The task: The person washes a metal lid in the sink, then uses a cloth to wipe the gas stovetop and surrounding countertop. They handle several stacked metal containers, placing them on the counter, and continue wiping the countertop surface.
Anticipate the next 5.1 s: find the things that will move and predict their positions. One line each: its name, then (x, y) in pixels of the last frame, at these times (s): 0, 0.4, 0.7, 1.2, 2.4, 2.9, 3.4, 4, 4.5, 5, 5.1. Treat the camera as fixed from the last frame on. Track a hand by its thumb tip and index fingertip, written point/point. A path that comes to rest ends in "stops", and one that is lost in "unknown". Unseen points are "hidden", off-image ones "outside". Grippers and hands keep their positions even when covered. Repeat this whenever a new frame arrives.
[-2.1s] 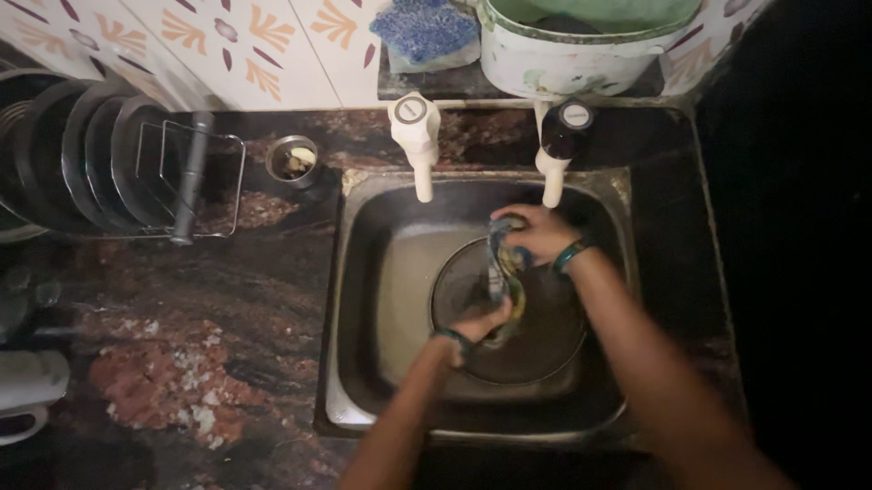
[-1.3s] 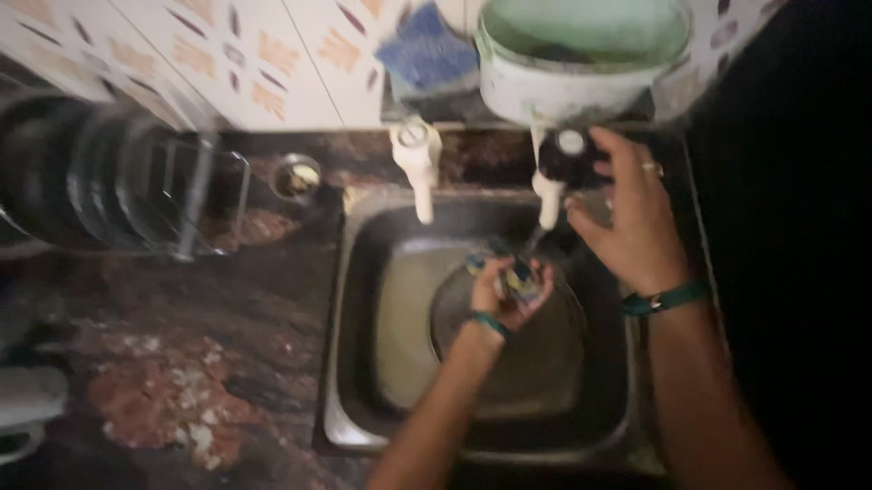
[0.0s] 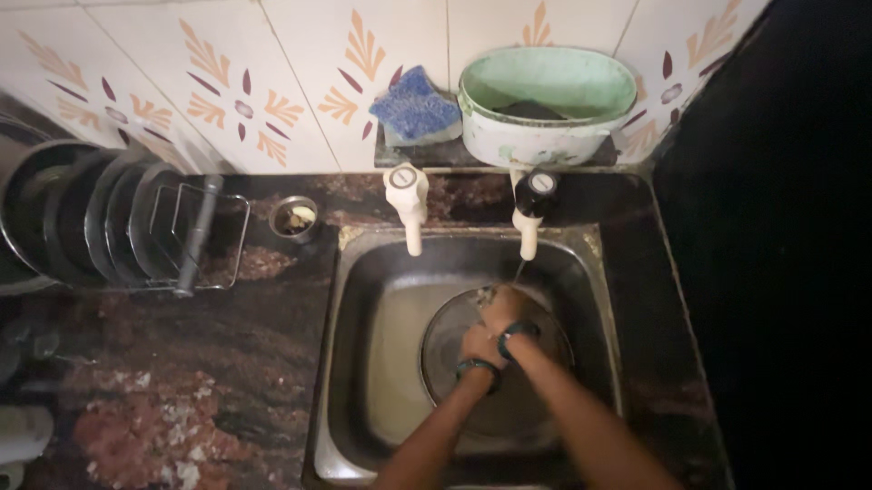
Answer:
blue and yellow checked cloth: (485, 299) (468, 297) (528, 366) (548, 370) (517, 396) (539, 468) (489, 342) (448, 324) (383, 367) outside outside
left hand: (507, 338)/(495, 338) (508, 329)/(471, 310) (533, 351)/(551, 358) (567, 367)/(573, 350) (536, 385)/(548, 383) (569, 450)/(599, 468) (512, 349)/(501, 339) (441, 351)/(414, 311) (395, 394)/(348, 370) outside outside
right hand: (475, 297)/(483, 295) (455, 298)/(469, 276) (509, 317)/(469, 351) (550, 300)/(530, 278) (480, 342)/(431, 395) (622, 338)/(546, 323) (454, 293)/(452, 302) (498, 242)/(497, 231) (525, 156)/(539, 150) (447, 306)/(433, 260) (402, 393)/(377, 341)

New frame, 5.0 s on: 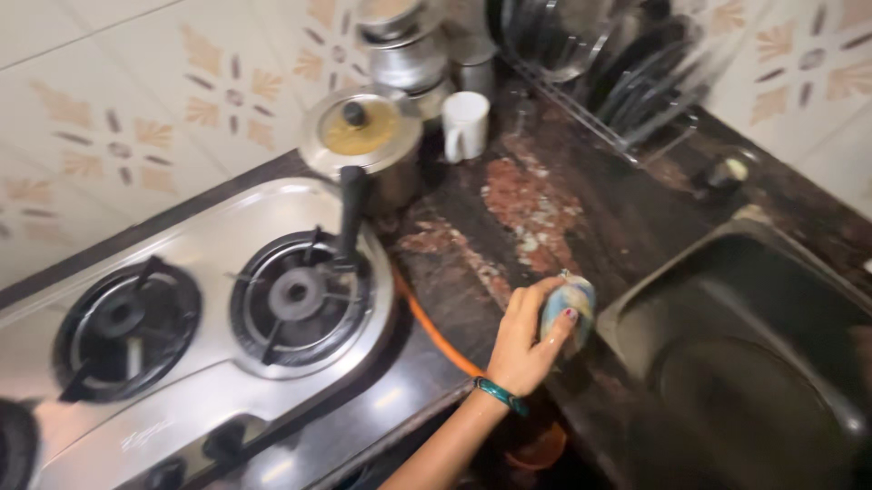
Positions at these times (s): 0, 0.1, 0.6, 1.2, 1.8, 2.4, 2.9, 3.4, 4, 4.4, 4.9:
blue and yellow checked cloth: (568, 313) (558, 335) (392, 451) (203, 396) (90, 464) outside outside outside (15, 327) (48, 353) (115, 302)
left hand: (572, 320)/(558, 281) (555, 327)/(550, 295) outside/(365, 433) (118, 476)/(98, 446) (6, 485)/outside outside outside unknown
right hand: (761, 347)/(792, 305) (665, 356)/(679, 307) (415, 454)/(415, 413) (254, 366)/(271, 349) (166, 465)/(122, 468) outside outside outside (78, 261)/(99, 225) outside/(28, 316) (37, 306)/(109, 261)

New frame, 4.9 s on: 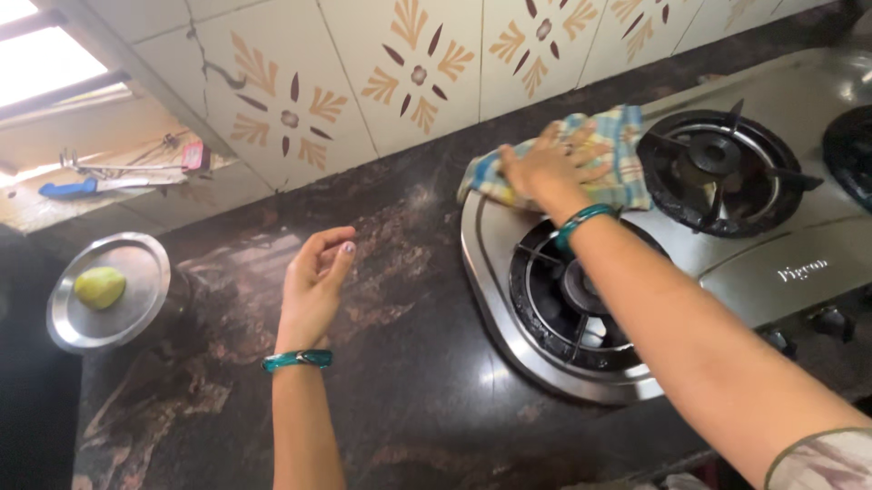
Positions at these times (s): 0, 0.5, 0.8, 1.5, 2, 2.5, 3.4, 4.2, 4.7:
blue and yellow checked cloth: (565, 163) (469, 256) (503, 336) (728, 334) (806, 251) (793, 282) (759, 105) (589, 126) (457, 237)
left hand: (354, 246)/(354, 233) (425, 242)/(423, 224) (453, 264)/(446, 243) (530, 260)/(523, 239) (571, 256)/(567, 234) (682, 232)/(682, 206) (686, 223)/(693, 223) (648, 249)/(641, 237) (466, 315)/(460, 306)
right hand: (496, 154)/(554, 124) (453, 295)/(453, 261) (516, 391)/(496, 362) (693, 331)/(683, 293) (779, 243)/(811, 233) (808, 268)/(795, 236) (745, 130)/(723, 97) (586, 138)/(557, 123) (436, 323)/(425, 314)

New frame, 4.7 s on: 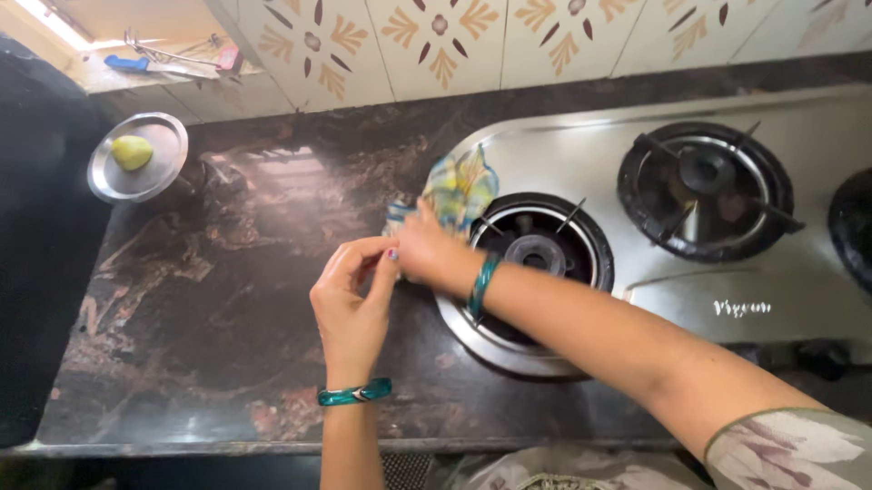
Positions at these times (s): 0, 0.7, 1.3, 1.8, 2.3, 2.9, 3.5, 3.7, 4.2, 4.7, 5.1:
blue and yellow checked cloth: (447, 197) (619, 362) (847, 319) outside outside outside outside outside outside outside outside
steel pressure cooker with black handle: outside outside outside outside outside outside (865, 64) (788, 104) (728, 124) stops
left hand: (391, 252)/(390, 243) (415, 293)/(463, 292) (386, 287)/(445, 293) (403, 234)/(401, 225) (498, 240)/(488, 233) (562, 235)/(557, 223) (574, 263)/(571, 249) (567, 281)/(564, 268) (655, 324)/(657, 309) outside outside
right hand: (400, 268)/(395, 258) (648, 387)/(617, 381) outside/(867, 335) outside outside outside outside (862, 248)/(851, 185) outside outside outside

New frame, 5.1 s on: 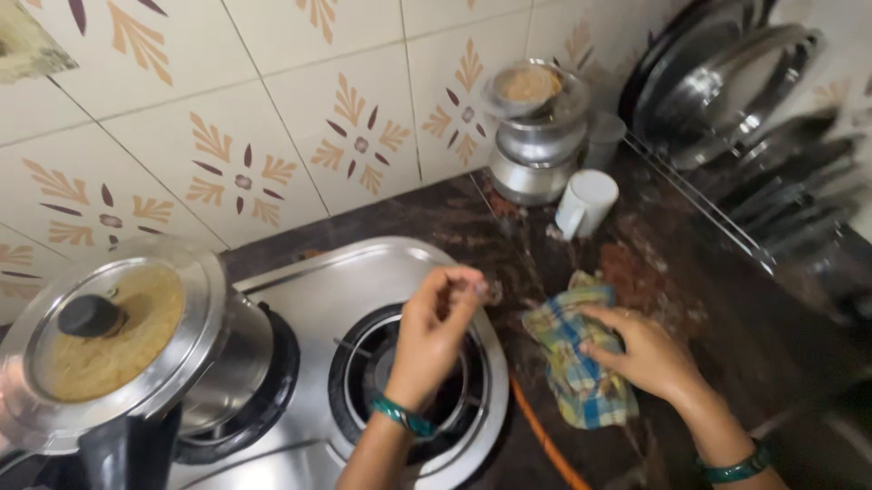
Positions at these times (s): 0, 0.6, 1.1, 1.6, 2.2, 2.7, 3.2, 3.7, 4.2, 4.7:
blue and yellow checked cloth: (583, 351) (576, 302) stops
small steel plate: (540, 98) (538, 106) (536, 102) (572, 92) (685, 249) (675, 294) stops
small steel bowl of yellow food: (526, 88) (521, 96) (530, 83) (563, 77) (681, 237) (672, 286) stops
clear round plastic lid: (525, 84) (518, 94) (529, 80) (562, 76) (679, 242) (668, 283) outside outside outside outside
left hand: (476, 291)/(478, 280) (481, 105)/(467, 114) (500, 80)/(497, 98) (527, 73)/(524, 98) (565, 170)/(562, 162) (643, 322)/(658, 258) (821, 360)/(833, 347) outside outside outside
right hand: (592, 334)/(595, 298) (590, 83)/(576, 97) (571, 107)/(561, 104) (615, 86)/(606, 74) (733, 270)/(730, 251) (717, 321)/(730, 303) outside outside outside outside

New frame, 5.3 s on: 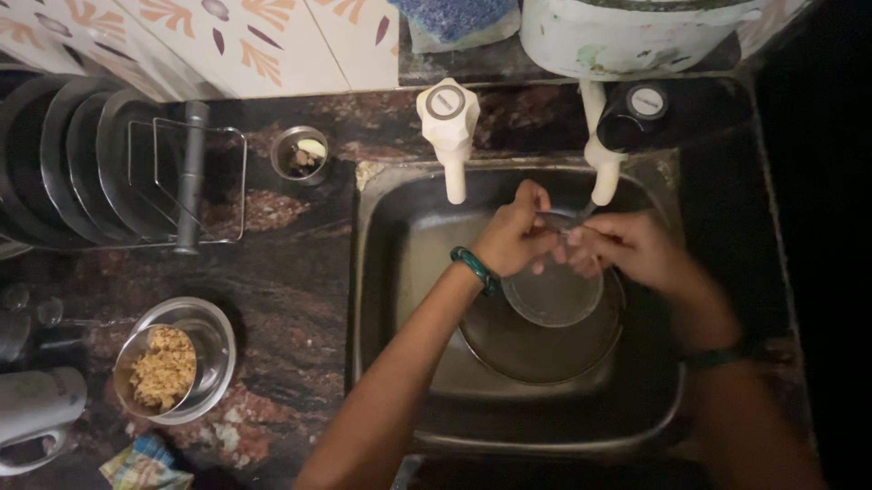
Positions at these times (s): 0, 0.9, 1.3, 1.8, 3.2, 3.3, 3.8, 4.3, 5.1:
black tap knob: (639, 113) (639, 113) (639, 113) (639, 113) (663, 102) (656, 89) hidden hidden hidden
clear round plastic lid: (553, 278) (561, 272) (572, 271) (565, 264) (525, 243) (478, 234) (307, 378) (302, 393) (201, 324)
left hand: (553, 235)/(542, 207) (574, 230)/(561, 200) (579, 229)/(567, 198) (571, 219)/(560, 188) (512, 251)/(519, 240) (469, 261)/(479, 240) (304, 391)/(305, 377) (234, 420)/(231, 384) (198, 359)/(177, 347)
right hand: (580, 239)/(570, 239) (587, 249)/(588, 236) (591, 236)/(592, 228) (585, 229)/(590, 216) (654, 146)/(641, 65) (609, 168)/(595, 92) (436, 286)/(415, 235) (337, 342)/(320, 320) (224, 307)/(206, 270)

